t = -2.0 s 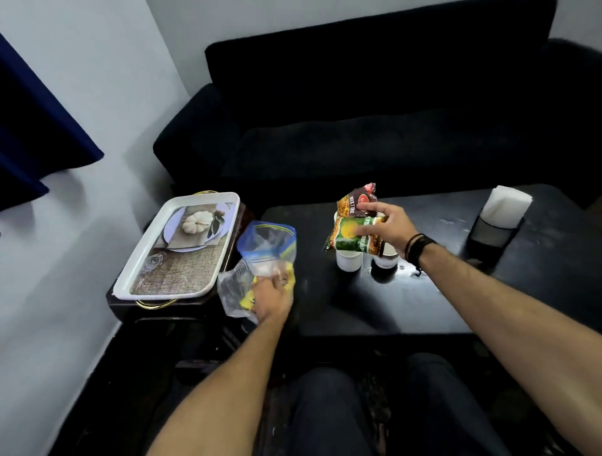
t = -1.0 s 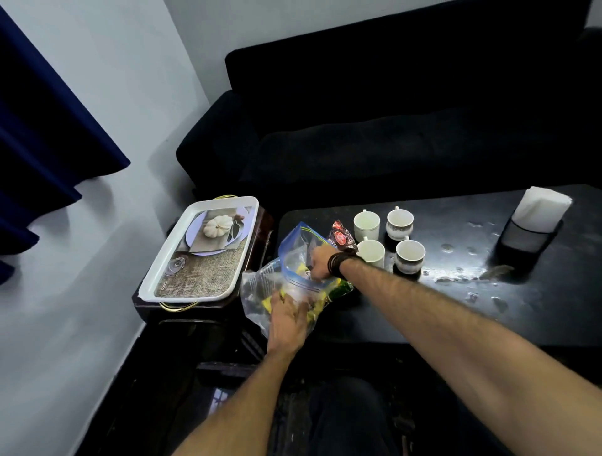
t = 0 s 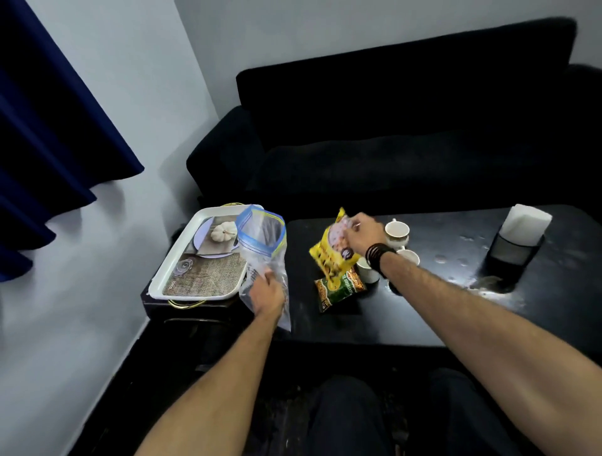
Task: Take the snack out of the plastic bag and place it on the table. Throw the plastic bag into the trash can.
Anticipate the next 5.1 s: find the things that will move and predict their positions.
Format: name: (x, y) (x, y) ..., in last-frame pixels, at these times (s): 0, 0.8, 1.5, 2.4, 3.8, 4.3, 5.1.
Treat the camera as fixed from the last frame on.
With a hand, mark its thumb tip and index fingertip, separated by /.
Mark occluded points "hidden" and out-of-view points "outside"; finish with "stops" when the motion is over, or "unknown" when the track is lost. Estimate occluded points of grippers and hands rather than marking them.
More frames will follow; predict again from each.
clear plastic zip bag with blue seal: (263, 259) (281, 270) (324, 220) (301, 227) outside outside outside
yellow snack packet: (335, 248) (314, 270) (308, 275) stops
left hand: (266, 270)/(268, 280) (291, 277)/(295, 291) (294, 256)/(250, 249) (296, 240)/(297, 232) outside outside/(601, 421) outside/(598, 415)
right hand: (347, 226)/(348, 227) (315, 235)/(318, 239) (342, 202)/(340, 191) (304, 232)/(313, 206) outside outside outside

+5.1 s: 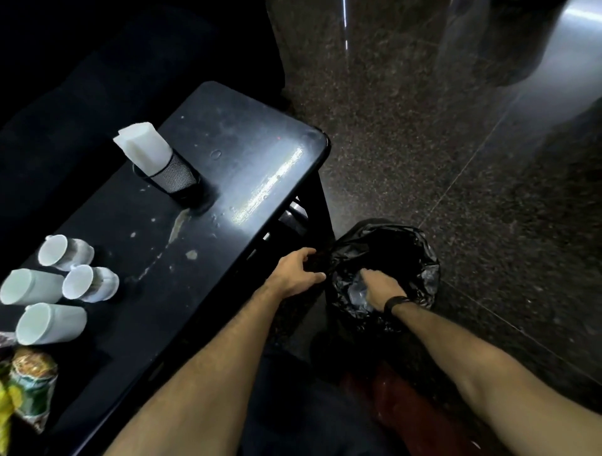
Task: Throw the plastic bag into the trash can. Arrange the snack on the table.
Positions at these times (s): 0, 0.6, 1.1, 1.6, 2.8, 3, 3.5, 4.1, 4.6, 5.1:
yellow snack packet: (5, 414) (5, 414) (5, 414) outside (2, 428) (5, 426) (12, 417) (14, 419) (17, 424) (21, 418)
green snack packet: (32, 386) (32, 386) (32, 386) (19, 390) (6, 396) (4, 397) (4, 397) outside (5, 356) outside
dark red snack packet: (6, 344) (6, 344) (6, 344) (6, 344) outside outside outside outside stops
left hand: (324, 275)/(312, 249) (304, 261)/(292, 234) (104, 311)/(86, 292) outside outside outside outside outside outside outside
right hand: (371, 287)/(368, 279) (358, 220)/(352, 211) (161, 251)/(152, 219) (4, 399)/outside outside outside outside outside outside outside

